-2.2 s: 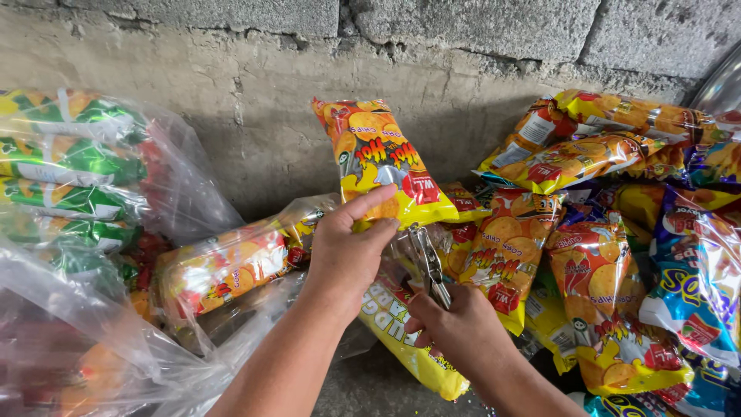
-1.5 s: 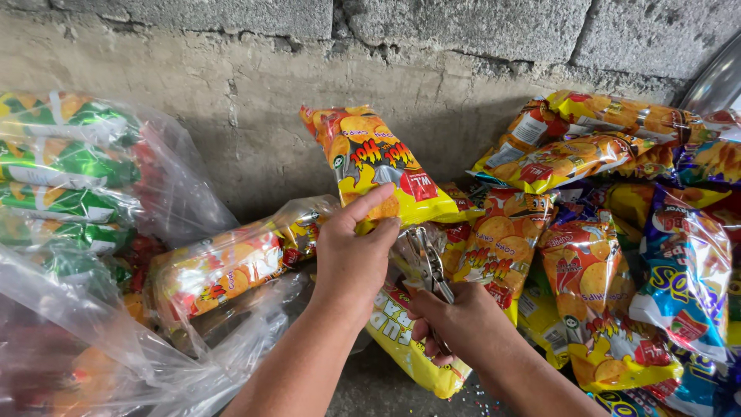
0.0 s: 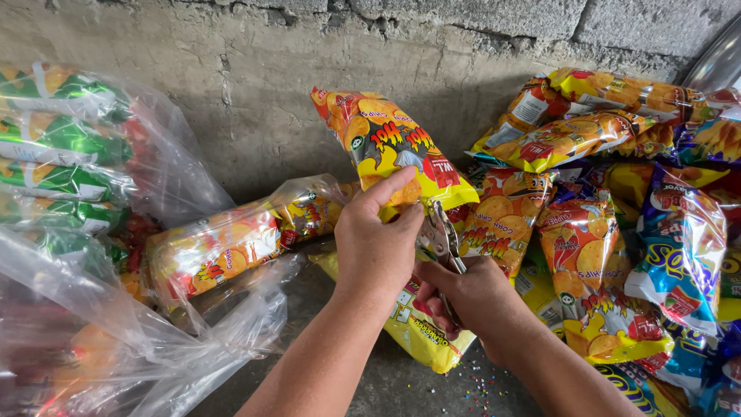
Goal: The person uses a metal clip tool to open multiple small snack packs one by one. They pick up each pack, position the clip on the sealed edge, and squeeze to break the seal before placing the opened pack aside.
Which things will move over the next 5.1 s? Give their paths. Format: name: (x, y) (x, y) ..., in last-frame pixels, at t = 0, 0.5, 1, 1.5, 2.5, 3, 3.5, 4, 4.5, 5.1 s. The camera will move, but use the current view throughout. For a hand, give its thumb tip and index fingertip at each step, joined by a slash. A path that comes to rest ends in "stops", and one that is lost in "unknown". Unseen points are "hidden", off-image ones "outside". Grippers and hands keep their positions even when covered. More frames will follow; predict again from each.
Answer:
metal hole punch pliers: (447, 250) (449, 255) (448, 259) (450, 261) (452, 261) (451, 264) (455, 262) (452, 261) (452, 262) (452, 298)
orange and yellow corn chips pack: (391, 151) (401, 162) (396, 165) (393, 165) (398, 172) (402, 181) (394, 170) (395, 173) (396, 175) (385, 164)
left hand: (419, 206)/(413, 173) (423, 218)/(420, 181) (420, 219)/(415, 183) (421, 221)/(416, 186) (422, 218)/(416, 185) (425, 220)/(417, 190) (421, 217)/(414, 183) (420, 219)/(413, 186) (419, 221)/(414, 187) (396, 204)/(388, 171)
right hand: (420, 267)/(429, 302) (422, 266)/(434, 297) (431, 281)/(418, 297) (425, 278)/(431, 309) (433, 285)/(435, 315) (426, 284)/(429, 313) (435, 285)/(431, 311) (432, 286)/(432, 313) (431, 281)/(445, 320) (428, 298)/(422, 334)

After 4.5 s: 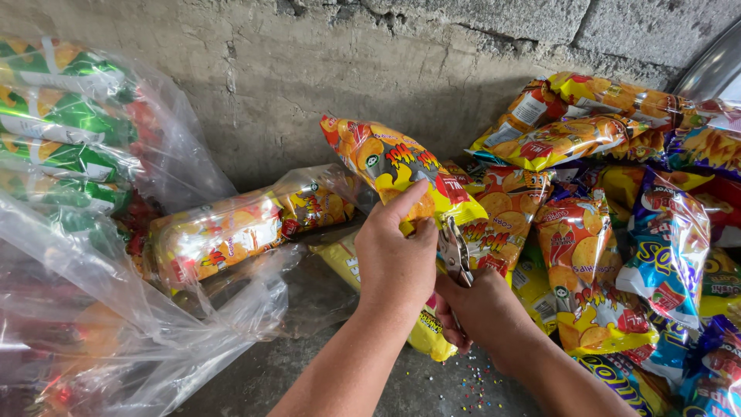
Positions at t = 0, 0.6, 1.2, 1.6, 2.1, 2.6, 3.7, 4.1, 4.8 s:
metal hole punch pliers: (455, 259) (454, 294) (503, 184) (480, 169) (455, 200) (422, 262) (493, 252) (517, 227) (599, 187)
orange and yellow corn chips pack: (402, 171) (390, 158) (429, 171) (442, 145) (458, 138) stops
orange and yellow corn chips pack: (313, 204) (313, 204) (313, 204) (304, 193) (319, 215) (354, 236) (406, 160) (406, 141) (529, 107)
small clear plastic bag: (245, 234) (245, 234) (245, 234) (242, 224) (267, 241) (276, 280) (347, 216) (352, 218) (336, 247)
left hand: (427, 218)/(423, 184) (404, 200)/(397, 167) (380, 211)/(354, 200) (287, 224)/(262, 205) (285, 230)/(265, 218) (376, 309)/(341, 257) (388, 128)/(384, 139) (393, 123)/(397, 133) (498, 190)/(489, 183)
right hand: (434, 278)/(447, 316) (430, 294)/(422, 329) (467, 185)/(453, 190) (455, 173)/(456, 177) (428, 218)/(424, 222) (394, 270)/(387, 272) (456, 277)/(468, 282) (524, 190)/(486, 227) (554, 200)/(547, 187)

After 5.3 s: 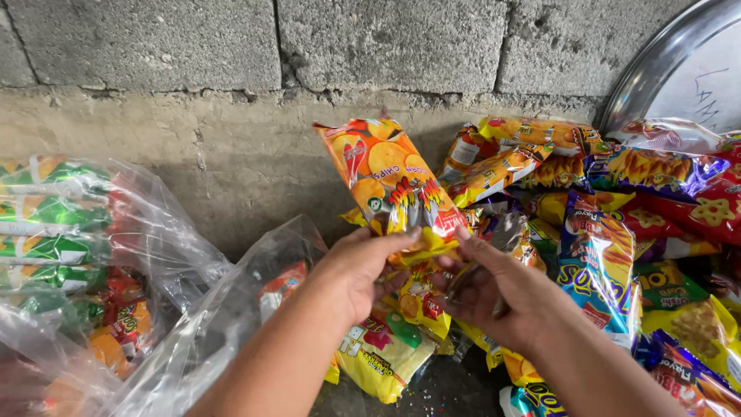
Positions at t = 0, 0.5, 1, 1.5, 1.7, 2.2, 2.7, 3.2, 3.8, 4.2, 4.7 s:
metal hole punch pliers: (492, 257) (484, 258) (508, 259) (461, 293) (458, 288) (460, 278) (459, 276) (462, 280) (455, 277) (457, 276) (455, 289)
orange and yellow corn chips pack: (391, 188) (386, 231) (428, 248) (394, 196) (393, 191) (403, 188) (401, 187) (408, 194) (391, 178) (392, 176) (400, 195)
left hand: (418, 235)/(412, 233) (376, 190)/(386, 206) (431, 261)/(429, 260) (407, 231)/(378, 198) (413, 233)/(385, 189) (423, 235)/(390, 181) (422, 234)/(391, 182) (424, 235)/(399, 187) (425, 232)/(383, 175) (425, 230)/(382, 172) (423, 245)/(395, 194)
right hand: (467, 241)/(459, 256) (443, 276)/(435, 273) (466, 267)/(455, 263) (446, 316)/(444, 315) (448, 316)/(437, 314) (443, 297)/(444, 327) (427, 291)/(452, 328) (425, 295)/(462, 339) (434, 287)/(435, 318) (429, 287)/(443, 325) (423, 296)/(455, 339)

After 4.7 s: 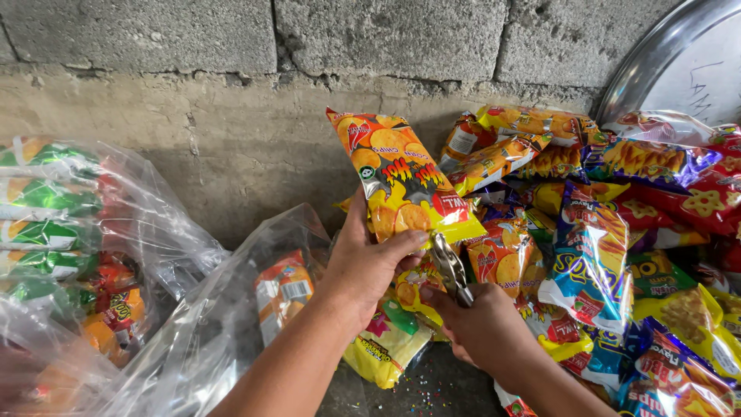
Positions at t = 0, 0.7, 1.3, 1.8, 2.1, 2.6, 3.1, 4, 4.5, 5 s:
metal hole punch pliers: (454, 278) (463, 288) (522, 258) (552, 222) (525, 252) (442, 281) (500, 222) (505, 218) (583, 220) (544, 222)
orange and yellow corn chips pack: (402, 180) (366, 182) (463, 233) (559, 196) (560, 203) (575, 201) stops
orange and yellow corn chips pack: (284, 294) (284, 294) (284, 294) (284, 294) (302, 289) (370, 222) (438, 255) (428, 197) (479, 188) (469, 163)
small clear plastic bag: (226, 313) (226, 313) (226, 313) (226, 313) (239, 308) (228, 328) (256, 306) (222, 278) stops
left hand: (423, 233)/(394, 181) (394, 222)/(362, 182) (441, 288)/(418, 218) (382, 268)/(374, 278) (339, 308)/(268, 281) (326, 210)/(363, 217) (411, 228)/(444, 263) (401, 174)/(422, 202) (394, 209)/(391, 233) (458, 223)/(448, 196)
right hand: (421, 285)/(453, 327) (442, 305)/(441, 334) (491, 247)/(475, 257) (528, 208)/(526, 229) (503, 226)/(513, 270) (440, 237)/(424, 291) (483, 248)/(475, 243) (476, 233)/(472, 232) (548, 215)/(547, 221) (504, 223)/(491, 226)

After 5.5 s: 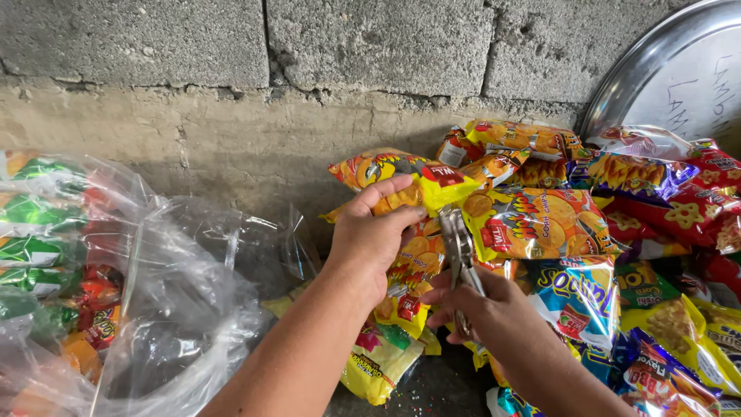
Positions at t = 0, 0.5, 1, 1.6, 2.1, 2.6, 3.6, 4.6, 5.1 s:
metal hole punch pliers: (460, 261) (459, 260) (456, 253) (465, 249) (462, 249) (464, 249) (458, 272) (532, 203) (527, 191)
orange and yellow corn chips pack: (403, 180) (396, 169) (396, 169) (401, 178) (407, 176) (398, 166) (386, 183) (535, 172) (528, 175)
left hand: (421, 215)/(411, 184) (422, 210)/(413, 178) (426, 208)/(418, 179) (435, 206)/(424, 171) (437, 205)/(426, 175) (429, 214)/(422, 177) (412, 217)/(400, 184) (444, 226)/(412, 192) (415, 237)/(401, 220)
right hand: (443, 288)/(435, 291) (443, 279)/(440, 299) (445, 269)/(434, 291) (439, 263)/(449, 294) (440, 255)/(434, 285) (436, 260)/(443, 296) (436, 285)/(438, 321) (544, 169)/(523, 180) (514, 180)/(511, 202)

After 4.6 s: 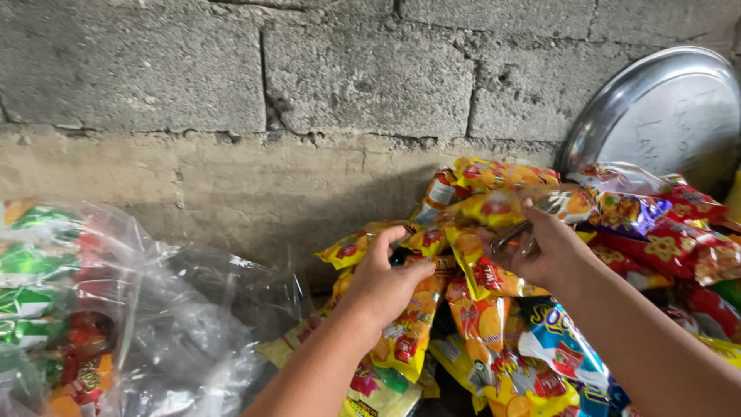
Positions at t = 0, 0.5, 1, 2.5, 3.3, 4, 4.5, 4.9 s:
metal hole punch pliers: (515, 237) (511, 224) (485, 243) (61, 249) (133, 194) (161, 187) (125, 271) (120, 276)
large clear plastic bag of snack bundles: (58, 313) (58, 313) (58, 313) outside outside outside outside outside
left hand: (431, 265)/(400, 232) (405, 276)/(391, 259) (396, 271)/(396, 272) (9, 290)/outside outside outside (59, 256)/(70, 221) (64, 223)/(74, 208)
right hand: (523, 205)/(505, 215) (497, 214)/(497, 235) (481, 222)/(475, 262) (28, 295)/(81, 207) (106, 204)/(122, 215) (122, 207)/(159, 205) (70, 286)/(99, 299) (74, 293)/(93, 289)

